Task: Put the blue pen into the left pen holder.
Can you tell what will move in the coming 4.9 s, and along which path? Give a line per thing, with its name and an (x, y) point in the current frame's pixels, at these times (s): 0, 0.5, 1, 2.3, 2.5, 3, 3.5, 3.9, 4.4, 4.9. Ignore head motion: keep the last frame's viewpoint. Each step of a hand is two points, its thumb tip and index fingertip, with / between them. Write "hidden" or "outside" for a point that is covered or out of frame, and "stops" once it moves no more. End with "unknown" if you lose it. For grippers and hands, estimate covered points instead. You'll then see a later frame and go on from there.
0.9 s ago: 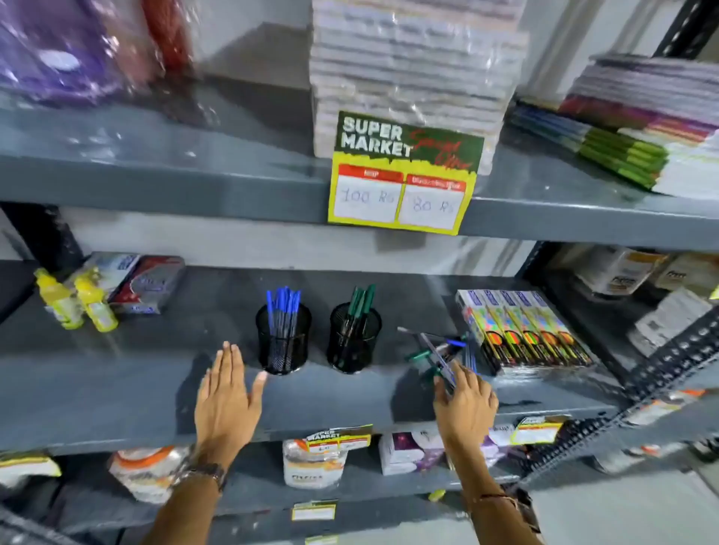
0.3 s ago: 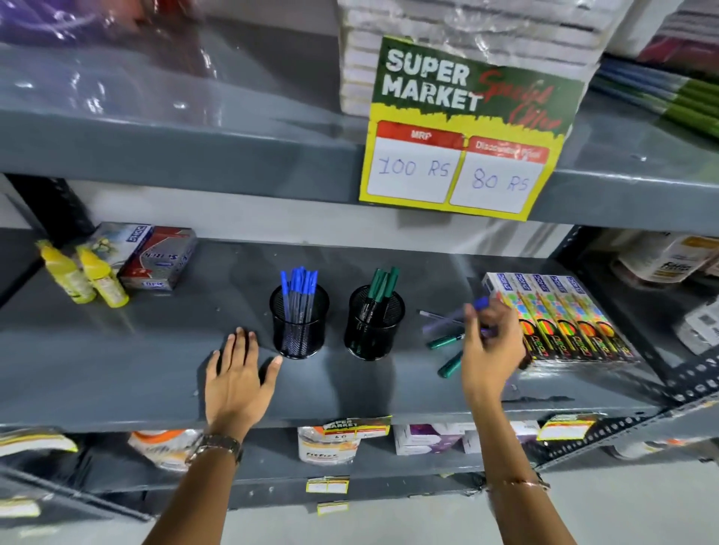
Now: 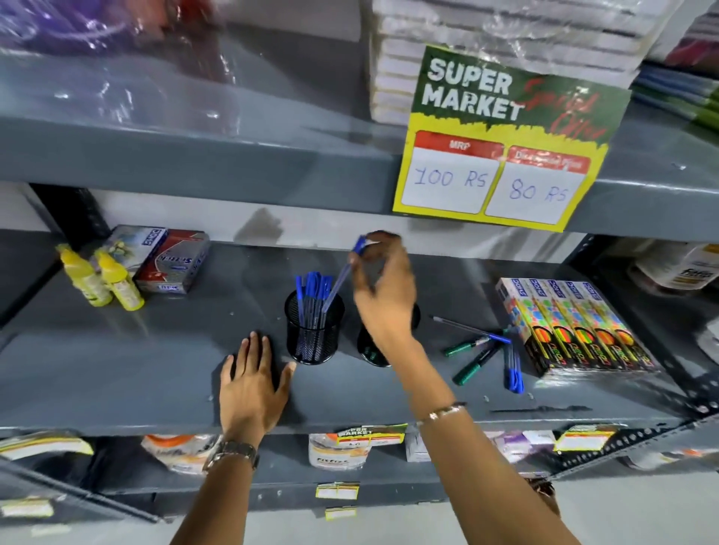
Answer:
blue pen: (472, 329) (472, 329) (478, 316) hidden hidden hidden hidden hidden hidden hidden
blue pen: (518, 366) (518, 366) hidden (519, 360) (527, 353) (327, 288) hidden hidden hidden hidden
blue pen: (510, 365) (510, 365) (510, 365) (510, 365) (510, 365) (510, 365) (510, 365) (506, 359) (501, 263) (317, 309)
right hand: (351, 255)/(361, 241) (407, 290)/(416, 271) (491, 327)/(491, 316) (514, 382)/(523, 382) (538, 368)/(535, 365) (345, 248)/(350, 246) (398, 290)/(402, 276) (499, 391)/(513, 384) (524, 264)/(524, 251) (317, 283)/(312, 276)

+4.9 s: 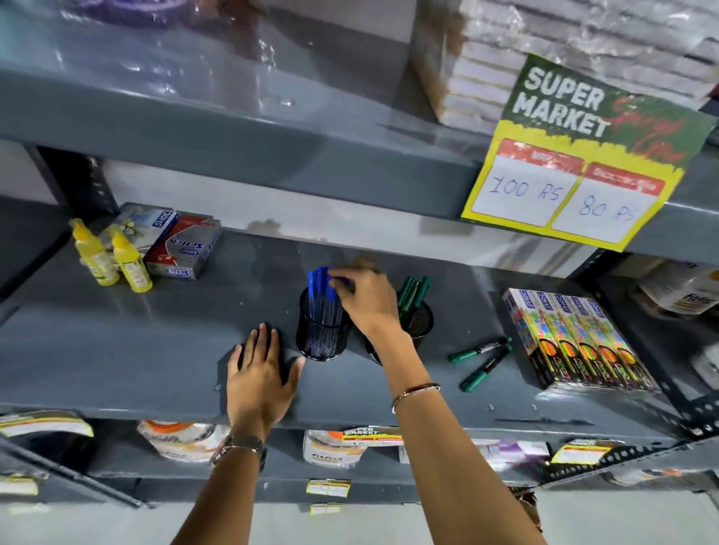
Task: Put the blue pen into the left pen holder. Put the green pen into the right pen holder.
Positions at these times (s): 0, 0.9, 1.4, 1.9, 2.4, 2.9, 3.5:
green pen: hidden (491, 354) (416, 301) hidden hidden hidden hidden
green pen: (479, 349) (479, 349) (479, 349) (479, 349) (486, 327) (416, 312) hidden
left hand: (300, 355)/(271, 325) (303, 359)/(270, 334) (300, 359)/(269, 337) (304, 354)/(270, 340) (306, 355)/(269, 336) (301, 358)/(270, 332) (324, 356)/(273, 314)
right hand: (334, 280)/(329, 272) (490, 357)/(485, 345) (443, 279)/(448, 268) (471, 322)/(469, 298) (487, 300)/(494, 295) (421, 283)/(426, 280) (405, 376)/(434, 335)

